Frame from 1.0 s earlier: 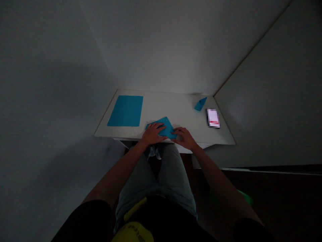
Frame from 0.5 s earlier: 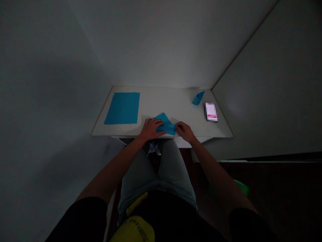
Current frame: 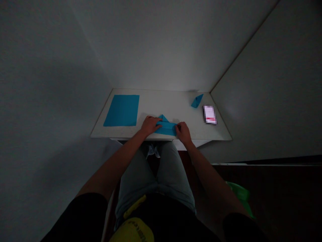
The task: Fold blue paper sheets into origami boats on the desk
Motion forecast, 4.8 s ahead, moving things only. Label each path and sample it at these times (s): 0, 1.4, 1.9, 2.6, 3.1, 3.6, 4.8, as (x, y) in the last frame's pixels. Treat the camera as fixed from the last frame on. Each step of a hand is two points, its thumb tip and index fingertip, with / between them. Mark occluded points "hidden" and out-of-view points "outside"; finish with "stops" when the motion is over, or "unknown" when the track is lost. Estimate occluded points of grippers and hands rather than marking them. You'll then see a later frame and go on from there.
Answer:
left hand: (160, 126)/(162, 121) (153, 123)/(153, 122) (153, 123)/(153, 123) (155, 125)/(156, 121) (155, 127)/(160, 124) (162, 141)/(162, 130) (160, 132)/(161, 125)

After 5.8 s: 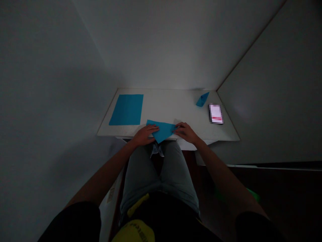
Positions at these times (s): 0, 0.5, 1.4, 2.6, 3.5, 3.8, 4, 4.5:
blue origami paper: (162, 130) (163, 133) (164, 134) (166, 139) (168, 122) (168, 123) (168, 123) (170, 121)
left hand: (155, 139)/(160, 130) (151, 138)/(154, 132) (151, 134)/(149, 126) (154, 139)/(155, 135) (158, 130)/(156, 127) (158, 126)/(156, 126) (157, 125)/(155, 127) (160, 131)/(158, 130)
right hand: (174, 134)/(172, 133) (173, 129)/(173, 127) (174, 132)/(173, 124) (177, 139)/(176, 135) (178, 127)/(178, 124) (178, 126)/(178, 123) (177, 124)/(178, 122) (175, 120)/(179, 115)

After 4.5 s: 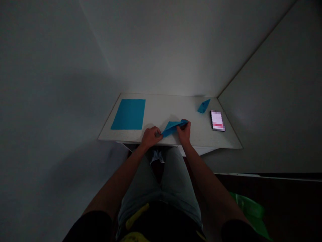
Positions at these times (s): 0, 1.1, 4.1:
left hand: (161, 136)/(160, 135) (160, 125)/(161, 121) unknown
right hand: (177, 126)/(181, 120) (173, 128)/(171, 121) (171, 142)/(164, 136)

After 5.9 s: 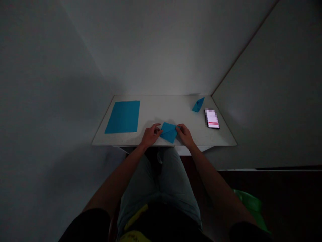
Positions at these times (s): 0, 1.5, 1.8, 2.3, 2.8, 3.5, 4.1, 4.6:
left hand: (161, 131)/(160, 125) (164, 132)/(163, 125) (163, 129)/(162, 129) (171, 137)/(169, 131) (172, 136)/(171, 125) (166, 130)/(168, 125) (167, 129)/(165, 125) (166, 125)/(166, 127)
right hand: (176, 127)/(177, 128) (174, 131)/(176, 124) (175, 130)/(177, 123) (172, 131)/(172, 123) (170, 131)/(171, 123) (177, 129)/(173, 127) (171, 129)/(171, 125) (176, 126)/(176, 129)

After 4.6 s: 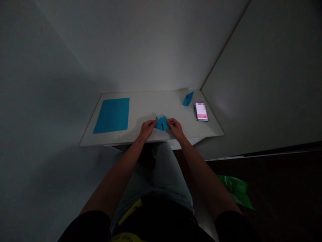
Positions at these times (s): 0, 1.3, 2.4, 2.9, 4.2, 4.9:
blue origami paper: (162, 124) (157, 122) (195, 106) (192, 98) stops
blue paper sheet: (113, 115) (113, 115) (113, 115) (113, 115) (143, 125) (152, 128)
left hand: (157, 120)/(157, 123) (145, 115)/(144, 120) (147, 119)/(147, 121) (148, 120)/(148, 122) (144, 140)/(147, 140) (140, 140)/(136, 123)
right hand: (167, 120)/(167, 123) (165, 124)/(168, 127) (195, 117)/(191, 115) (191, 106)/(190, 103) (160, 145)/(159, 127) (164, 131)/(162, 132)

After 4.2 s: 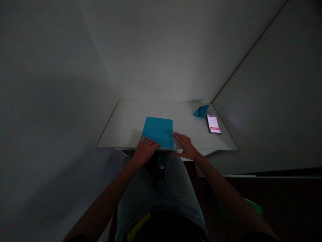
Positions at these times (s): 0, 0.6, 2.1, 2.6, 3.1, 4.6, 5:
blue paper sheet: (158, 132) (166, 135) (171, 140) (173, 135) (175, 128) (170, 130) (169, 130)
left hand: (157, 147)/(160, 148) (154, 147)/(150, 130) (155, 144)/(158, 138) (158, 143)/(160, 141) (162, 132)/(158, 133) (168, 140)/(168, 134) (167, 140)/(167, 134)
right hand: (172, 154)/(172, 135) (176, 139)/(174, 141) (183, 146)/(178, 141) (183, 148)/(179, 145) (186, 130)/(187, 134) (176, 139)/(175, 138) (176, 138)/(173, 135)

